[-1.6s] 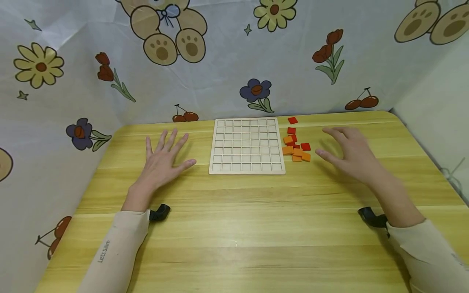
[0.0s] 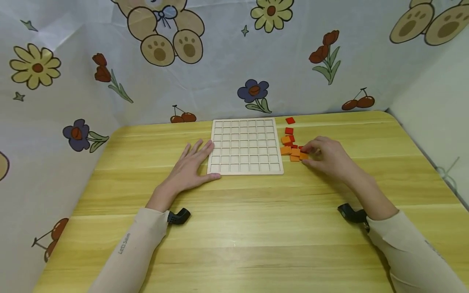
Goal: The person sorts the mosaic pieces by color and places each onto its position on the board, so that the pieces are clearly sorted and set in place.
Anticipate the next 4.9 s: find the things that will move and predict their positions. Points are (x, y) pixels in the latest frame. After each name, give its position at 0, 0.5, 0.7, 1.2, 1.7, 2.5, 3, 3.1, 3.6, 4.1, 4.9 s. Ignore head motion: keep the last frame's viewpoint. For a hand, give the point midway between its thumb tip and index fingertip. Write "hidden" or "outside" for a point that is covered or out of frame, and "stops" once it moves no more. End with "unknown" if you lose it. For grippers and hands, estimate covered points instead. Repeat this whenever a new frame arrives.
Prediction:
orange square mosaic tile: (304, 156) (304, 156) (303, 156) (304, 160) (305, 161) (301, 157) (274, 149) (266, 149) (234, 147) (228, 152) (225, 153)
right hand: (307, 157) (306, 158) (305, 157) (307, 162) (307, 163) (303, 159) (277, 151) (270, 150) (236, 149) (230, 153) (229, 153)

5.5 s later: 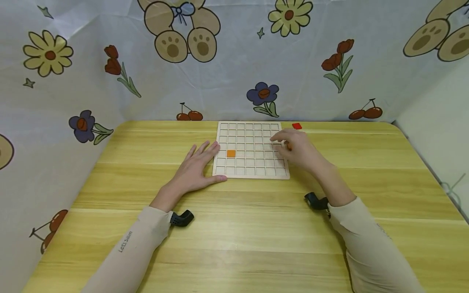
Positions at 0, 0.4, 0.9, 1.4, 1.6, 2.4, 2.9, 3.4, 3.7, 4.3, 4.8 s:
orange square mosaic tile: (292, 144) (292, 144) (293, 146) (289, 142) (283, 143) (246, 147) (242, 154) stops
right hand: (277, 144) (293, 143) (296, 145) (292, 143) (285, 144) (248, 149) (244, 155) (242, 158) (245, 156) (279, 152) (294, 153)

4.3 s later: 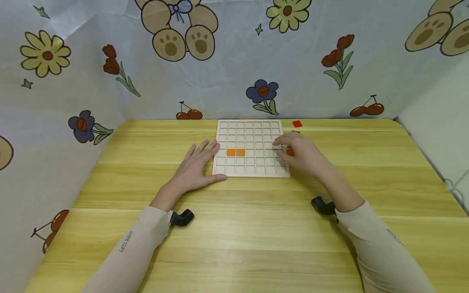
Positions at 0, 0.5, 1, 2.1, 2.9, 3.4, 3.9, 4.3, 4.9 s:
orange square mosaic tile: (291, 152) (291, 152) (292, 152) (260, 148) (251, 152) stops
right hand: (279, 150) (294, 151) (295, 153) (263, 149) (254, 154) (253, 154) (252, 156) (254, 155) (280, 151)

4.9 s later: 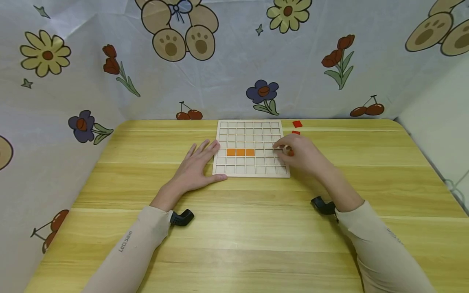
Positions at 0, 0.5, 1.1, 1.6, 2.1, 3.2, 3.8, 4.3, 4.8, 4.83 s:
orange square mosaic tile: hidden (294, 154) (293, 152) (287, 149) (267, 147) (260, 153) stops
right hand: (280, 151) (298, 153) (299, 154) (291, 151) (271, 149) (264, 156) (266, 156) (291, 153) (305, 154) (305, 155)

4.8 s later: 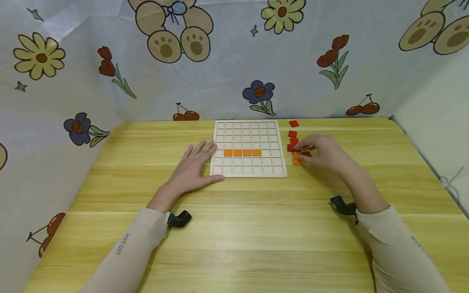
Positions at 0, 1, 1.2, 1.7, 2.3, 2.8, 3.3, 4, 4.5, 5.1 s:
orange square mosaic tile: (298, 155) (294, 151) (286, 150) (267, 152) stops
orange square mosaic tile: (297, 161) (297, 161) (297, 161) hidden hidden hidden hidden (296, 162) (293, 155) (278, 148)
right hand: (301, 155) (297, 152) (290, 151) (270, 152) (268, 156) (268, 157) (285, 156) (299, 163) (295, 156) (280, 151)

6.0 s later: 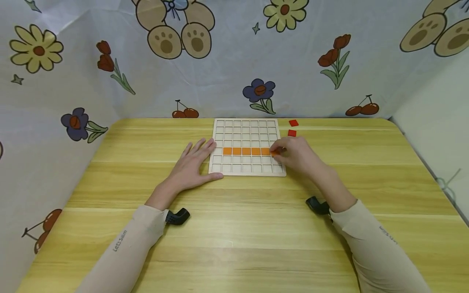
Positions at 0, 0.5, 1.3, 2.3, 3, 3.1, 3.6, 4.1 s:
red square mosaic tile: hidden hidden hidden (290, 147) (288, 146) (286, 146) (266, 150) (240, 154)
right hand: (276, 155) (278, 153) (277, 154) (293, 146) (291, 147) (290, 147) (269, 152) (241, 157)

